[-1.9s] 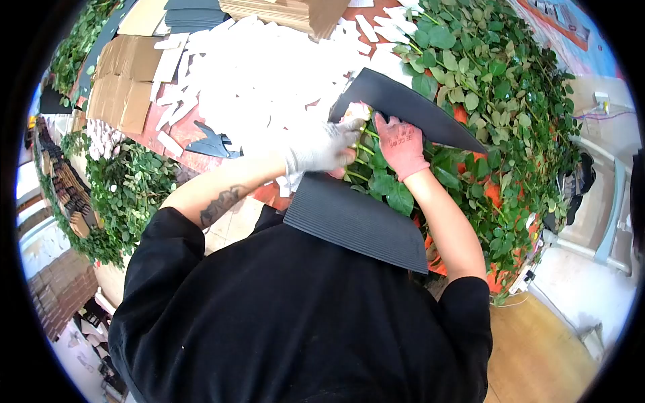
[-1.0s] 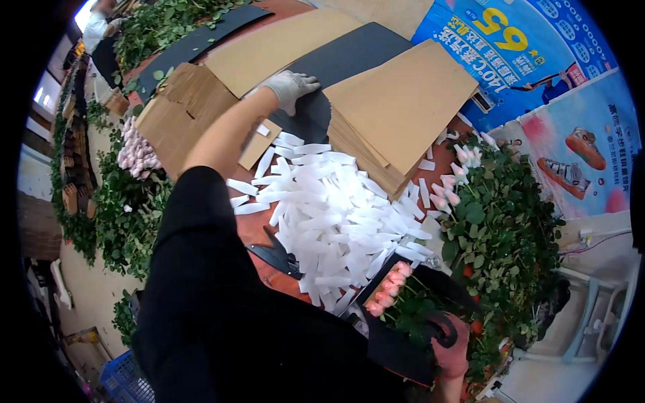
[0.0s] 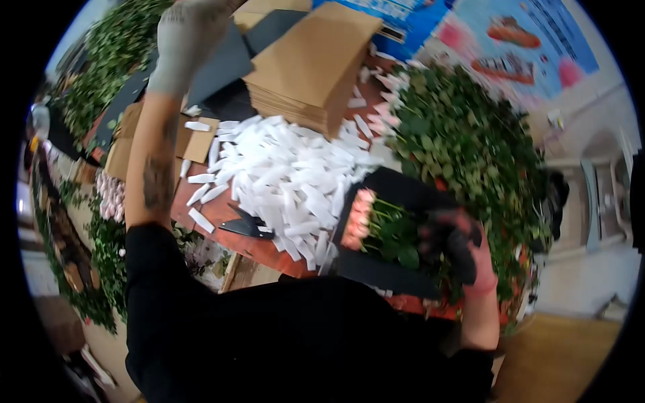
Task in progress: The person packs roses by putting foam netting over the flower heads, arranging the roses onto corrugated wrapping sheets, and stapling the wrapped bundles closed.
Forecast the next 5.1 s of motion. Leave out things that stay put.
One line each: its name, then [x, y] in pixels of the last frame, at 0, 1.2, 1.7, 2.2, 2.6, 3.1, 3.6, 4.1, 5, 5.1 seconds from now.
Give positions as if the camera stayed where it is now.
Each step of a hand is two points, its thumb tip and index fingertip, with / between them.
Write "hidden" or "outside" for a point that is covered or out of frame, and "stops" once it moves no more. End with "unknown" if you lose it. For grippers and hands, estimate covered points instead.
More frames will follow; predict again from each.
black corrugated wrapping sheet: hidden [392, 222] [387, 215] [397, 205] [393, 202] [389, 203] [386, 229] [389, 220] [383, 223] [384, 223]
small brown cardboard strip: [201, 140] [201, 140] [202, 136] [204, 132] [223, 141] [374, 217] [368, 200] [372, 225] [364, 223] [365, 223]
left hand: [256, 17]/outside [353, 221]/[341, 226] [349, 234]/[336, 233] [208, 157]/[184, 136] [214, 178]/[212, 160] [348, 232]/[353, 224] [344, 232]/[336, 232] stops
right hand: [459, 238]/[433, 216] [432, 242]/[437, 238] [366, 248]/[357, 226] [373, 254]/[365, 230] [364, 250]/[360, 211] [374, 233]/[378, 203] [381, 216]/[386, 198] [381, 228]/[379, 228] [379, 226]/[381, 233] [379, 226]/[381, 234]

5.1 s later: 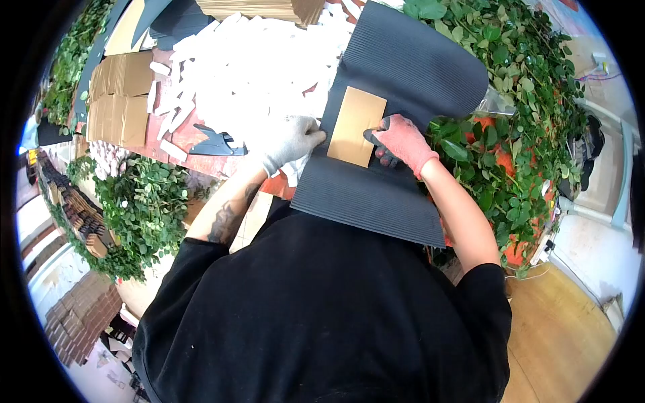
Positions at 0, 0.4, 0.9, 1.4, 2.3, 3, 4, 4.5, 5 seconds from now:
bunch of pink roses: hidden hidden [470, 24] [451, 23] hidden hidden [476, 153] [431, 150] [427, 149]
white foam net sleeve: hidden hidden hidden hidden hidden hidden [412, 155] [365, 141] [351, 143]
white foam net sleeve: hidden hidden hidden hidden hidden hidden [375, 126] [361, 119] [359, 122]
white foam net sleeve: hidden hidden hidden hidden hidden hidden [396, 100] [368, 104] [349, 107]
left hand: [322, 137]/[312, 141] [338, 148]/[356, 123] [345, 145]/[360, 123] [356, 142]/[359, 126] [434, 159]/[463, 120] unknown
right hand: [373, 132]/[377, 142] [373, 131]/[380, 102] [377, 63]/[374, 63] [408, 19]/outside unknown

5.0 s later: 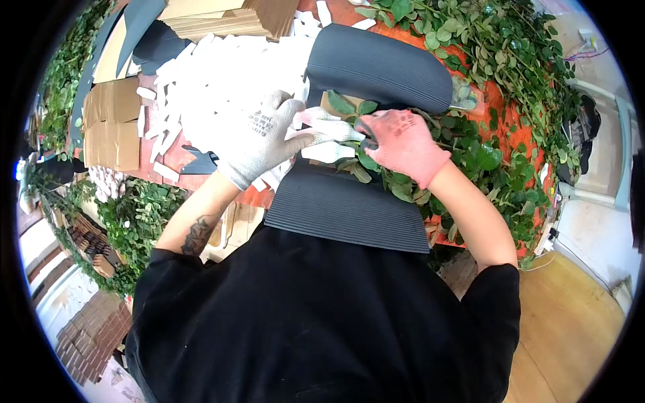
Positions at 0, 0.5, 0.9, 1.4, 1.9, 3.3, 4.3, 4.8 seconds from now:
white foam net sleeve: [333, 131] [316, 136] [331, 123] [333, 143] hidden [330, 139] stops
white foam net sleeve: [321, 117] [333, 112] [322, 100] stops
left hand: [309, 134]/[302, 103] [308, 146]/[309, 124] [310, 131]/[315, 108] [326, 141]/[333, 126] [325, 141]/[337, 131] [311, 152]/[305, 153] [299, 143]/[296, 137] [314, 178]/[325, 172]
right hand: [369, 145]/[368, 129] [381, 130]/[373, 114] [372, 137]/[367, 121] [361, 159]/[354, 139] [352, 174]/[348, 158] [356, 175]/[345, 151] [345, 175]/[344, 157] [351, 150]/[351, 133]

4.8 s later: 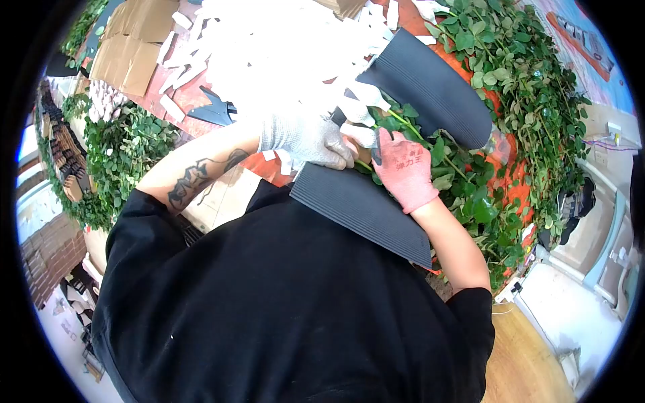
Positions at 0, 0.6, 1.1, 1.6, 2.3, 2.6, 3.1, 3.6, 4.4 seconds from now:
white foam net sleeve: [355, 111] [355, 111] [355, 111] [355, 111] [355, 111] [355, 111] [368, 122] hidden hidden
left hand: [341, 167]/[351, 165] [337, 127]/[349, 120] [289, 90]/[301, 88] [336, 153]/[354, 160] [347, 156]/[354, 144] [329, 142]/[354, 140] [345, 118]/[355, 109] [318, 78]/[337, 67] [356, 151]/[371, 135]
right hand: [379, 153]/[385, 136] [376, 155]/[372, 134] [379, 156]/[379, 141] [376, 155]/[373, 142] [387, 136]/[383, 118] [392, 147]/[388, 127] [392, 149]/[389, 125] [391, 148]/[387, 126] [397, 129]/[396, 113]

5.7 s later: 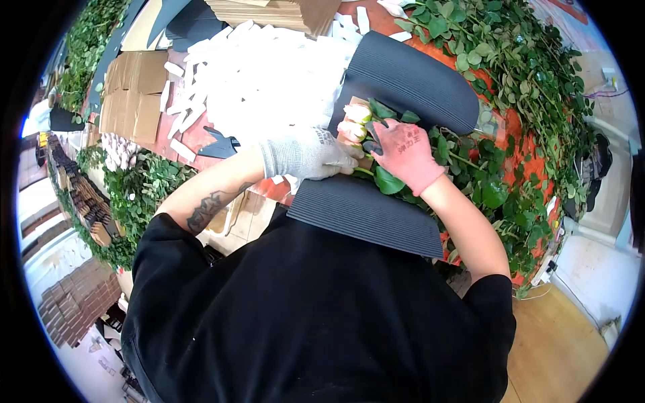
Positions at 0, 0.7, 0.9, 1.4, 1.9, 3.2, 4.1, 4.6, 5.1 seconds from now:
bunch of pink roses: [423, 159] [422, 155] [422, 155] [424, 155] [426, 160] [442, 174] [435, 175] [434, 174] [424, 169]
single pink rose: hidden hidden hidden hidden hidden hidden [406, 133] [415, 123] [410, 121]
white foam net sleeve: hidden hidden hidden hidden hidden hidden [349, 112] [369, 103] [364, 102]
left hand: [343, 170]/[350, 168] [337, 129]/[356, 133] [338, 131]/[357, 135] [335, 145]/[356, 138] [330, 154]/[354, 141] [364, 152]/[372, 122] [354, 162]/[361, 132] [351, 160]/[363, 129] [351, 116]/[357, 107]
right hand: [377, 149]/[377, 129] [374, 160]/[380, 147] [369, 160]/[374, 153] [378, 148]/[378, 133] [382, 134]/[381, 112] unknown

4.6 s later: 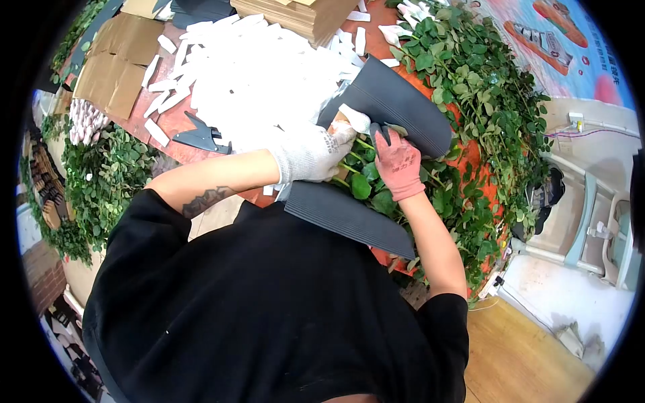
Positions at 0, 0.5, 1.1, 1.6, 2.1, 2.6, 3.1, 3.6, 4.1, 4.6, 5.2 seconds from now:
black corrugated wrapping sheet: [368, 159] [368, 159] [368, 159] [368, 159] [370, 152] [352, 193] [372, 174] [378, 183] [375, 182] [370, 186] [360, 194]
white foam net sleeve: [355, 119] [356, 117] [334, 102] hidden hidden hidden hidden hidden hidden hidden hidden
small brown cardboard strip: hidden hidden hidden hidden hidden hidden [119, 86] [124, 91] [132, 94] hidden [130, 40]
left hand: [332, 168]/[347, 141] [343, 128]/[349, 121] [308, 86]/[313, 82] [333, 132]/[364, 130] [336, 108]/[352, 94] [293, 194]/[309, 175] [138, 88]/[131, 81] [128, 106]/[113, 93] [132, 96]/[126, 92] [76, 72]/[56, 80] [124, 37]/[99, 43]
right hand: [379, 152]/[376, 131] [374, 143]/[371, 125] [375, 134]/[373, 120] [374, 145]/[368, 130] [469, 104]/[462, 94] [391, 188]/[385, 157] [335, 177]/[329, 156] [337, 186]/[335, 159] [331, 180]/[332, 153] stops

